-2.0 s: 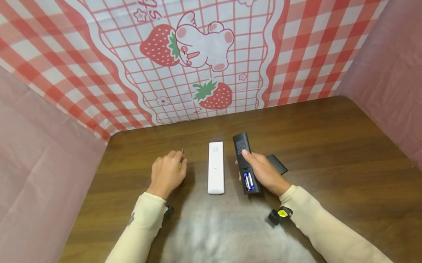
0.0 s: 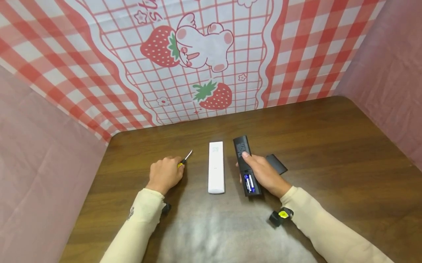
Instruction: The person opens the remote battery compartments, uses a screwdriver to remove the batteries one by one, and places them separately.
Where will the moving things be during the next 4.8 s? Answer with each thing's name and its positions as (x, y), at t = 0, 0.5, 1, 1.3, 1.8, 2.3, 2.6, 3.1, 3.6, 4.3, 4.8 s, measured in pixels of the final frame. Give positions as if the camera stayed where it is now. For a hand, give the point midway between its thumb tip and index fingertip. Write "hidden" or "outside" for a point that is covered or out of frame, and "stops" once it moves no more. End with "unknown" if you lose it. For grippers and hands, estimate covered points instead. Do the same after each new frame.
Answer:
yellow-handled screwdriver: (181, 164) (180, 164) (178, 161) (178, 160) (181, 161) (184, 162) (185, 163) (196, 168) (207, 172) (217, 175) (222, 178)
left hand: (187, 163) (184, 167) (183, 163) (183, 162) (187, 162) (190, 163) (193, 164) (203, 168) (214, 173) (224, 178) (227, 181)

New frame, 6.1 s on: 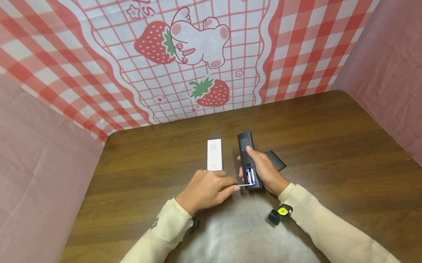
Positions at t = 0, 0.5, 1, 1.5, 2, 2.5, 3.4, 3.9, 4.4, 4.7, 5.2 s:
left hand: (241, 187) (243, 187) (241, 188) (240, 189) (238, 191) (238, 192) (236, 188) (237, 194) stops

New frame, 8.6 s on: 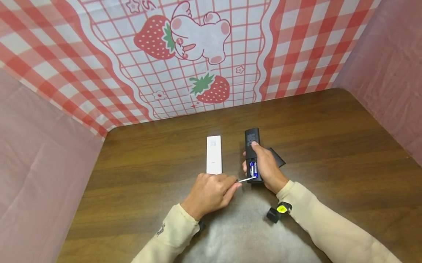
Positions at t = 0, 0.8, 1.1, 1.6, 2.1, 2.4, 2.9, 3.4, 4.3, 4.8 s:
blue and white battery: (255, 169) (255, 169) (255, 169) (254, 168) (253, 168) (252, 167) (244, 175) hidden hidden hidden

